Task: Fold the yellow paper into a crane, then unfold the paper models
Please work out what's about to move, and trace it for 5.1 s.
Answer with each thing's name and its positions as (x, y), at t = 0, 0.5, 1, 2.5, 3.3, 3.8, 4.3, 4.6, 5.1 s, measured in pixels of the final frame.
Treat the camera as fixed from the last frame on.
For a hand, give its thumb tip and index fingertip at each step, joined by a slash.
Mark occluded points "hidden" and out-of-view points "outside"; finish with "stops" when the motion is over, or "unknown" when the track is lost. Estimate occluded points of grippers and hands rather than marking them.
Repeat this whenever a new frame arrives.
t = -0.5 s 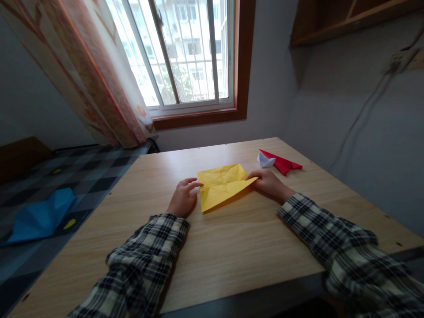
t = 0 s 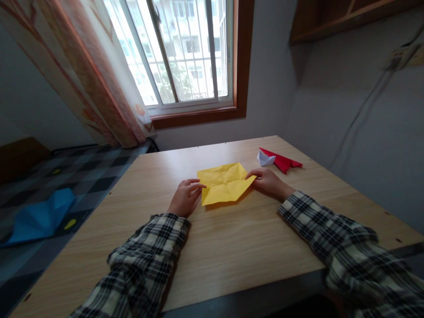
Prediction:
left hand: (200, 188)/(205, 188) (198, 190)/(204, 188) (199, 190)/(203, 190) (197, 190)/(200, 181) (219, 203)/(221, 191) (218, 203)/(221, 193) (217, 203)/(220, 192) (217, 203)/(219, 194) (216, 202)/(217, 197)
right hand: (251, 181)/(244, 180) (248, 182)/(243, 177) (250, 181)/(244, 181) (249, 183)/(255, 183) (248, 182)/(245, 183) (249, 181)/(250, 180) (249, 180)/(250, 180) (249, 180)/(250, 180) (248, 179)/(247, 183)

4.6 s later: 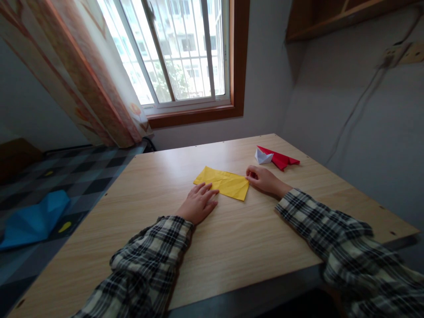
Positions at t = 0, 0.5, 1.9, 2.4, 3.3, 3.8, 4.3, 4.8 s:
left hand: (216, 202)/(218, 192) (214, 201)/(215, 196) (222, 213)/(216, 188) (222, 213)/(216, 188) (209, 194)/(215, 186) (211, 192)/(217, 188) (211, 192)/(217, 192) (215, 195)/(221, 195)
right hand: (247, 178)/(248, 179) (246, 177)/(245, 181) (237, 187)/(246, 189) (237, 180)/(234, 190) (243, 167)/(232, 186) (241, 181)/(235, 174) (235, 191)/(230, 172) (235, 193)/(229, 191)

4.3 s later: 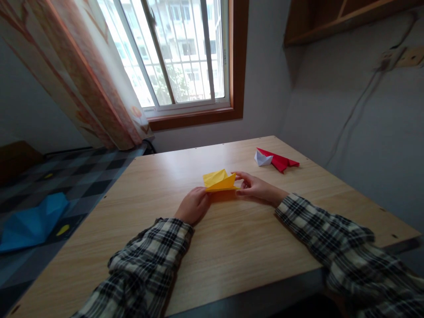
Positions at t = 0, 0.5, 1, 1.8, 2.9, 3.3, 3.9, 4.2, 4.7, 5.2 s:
yellow origami paper: (221, 181) (224, 185) (225, 185) (224, 182) (225, 183) (225, 185) (225, 192) (224, 194) stops
left hand: (210, 194)/(217, 195) (215, 197)/(221, 198) (212, 195)/(218, 192) (206, 191)/(204, 171) (219, 204)/(223, 196) (218, 204)/(223, 197) (222, 209)/(228, 205) (222, 207)/(229, 204) (221, 206)/(222, 195) (221, 206)/(220, 194)
right hand: (235, 193)/(230, 174) (235, 196)/(229, 193) (235, 192)/(233, 196) (238, 189)/(234, 189) (238, 187)/(233, 171) (241, 188)/(234, 188) (232, 195)/(225, 190) (233, 197)/(226, 195) (232, 201)/(225, 197) (230, 202)/(223, 192)

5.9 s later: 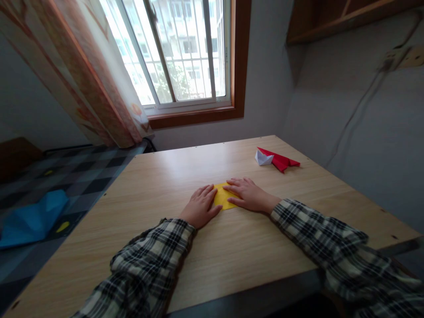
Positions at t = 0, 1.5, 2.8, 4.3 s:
yellow origami paper: (224, 196) (223, 195) (228, 195) (218, 183)
left hand: (221, 206)/(217, 191) (219, 203)/(215, 188) (218, 203)/(222, 183) (216, 201)/(217, 191)
right hand: (228, 200)/(223, 188) (228, 200)/(223, 188) (233, 185)/(228, 186) (236, 197)/(228, 197)

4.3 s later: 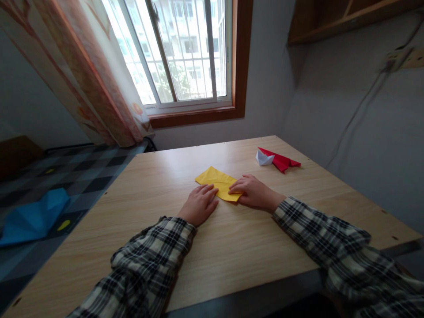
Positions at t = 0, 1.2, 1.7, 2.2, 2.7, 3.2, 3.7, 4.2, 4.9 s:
left hand: (217, 200)/(218, 190) (219, 201)/(225, 198) (218, 201)/(225, 191) (219, 201)/(226, 196) (220, 201)/(225, 197) (219, 201)/(225, 197) (219, 201)/(225, 197) (219, 199)/(224, 196) (217, 199)/(220, 197)
right hand: (237, 197)/(229, 196) (240, 184)/(240, 184) (244, 183)/(241, 176) (247, 183)/(241, 176) (245, 184)/(242, 185) (238, 189)/(230, 189) (235, 194)/(228, 197) (241, 188)/(237, 191) (239, 189)/(232, 183)

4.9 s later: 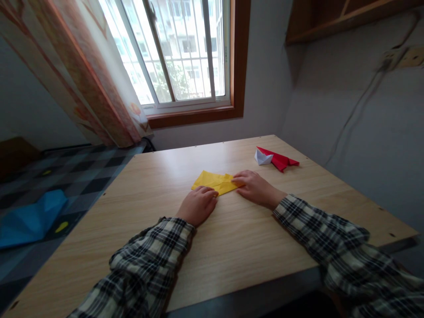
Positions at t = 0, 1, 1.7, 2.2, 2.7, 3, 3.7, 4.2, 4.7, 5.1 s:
yellow origami paper: (216, 183) (216, 184) (219, 183) (218, 186) (226, 197) (231, 196) (237, 181) (234, 201) (225, 190) (224, 190)
left hand: (216, 199)/(219, 197) (216, 196)/(212, 202) (214, 189)/(215, 192) (204, 180)/(208, 179) (216, 189)/(218, 193) (220, 194)/(218, 201) (213, 190)/(210, 200) (215, 194)/(218, 184) (209, 189)/(214, 187) (209, 195)/(212, 193)
right hand: (238, 188)/(231, 183) (236, 190)/(232, 192) (235, 178)/(235, 168) (232, 186)/(226, 175) (232, 183)/(229, 183) (233, 180)/(232, 183) (241, 169)/(240, 171) (232, 183)/(231, 186) (234, 183)/(230, 179) (238, 186)/(234, 176)

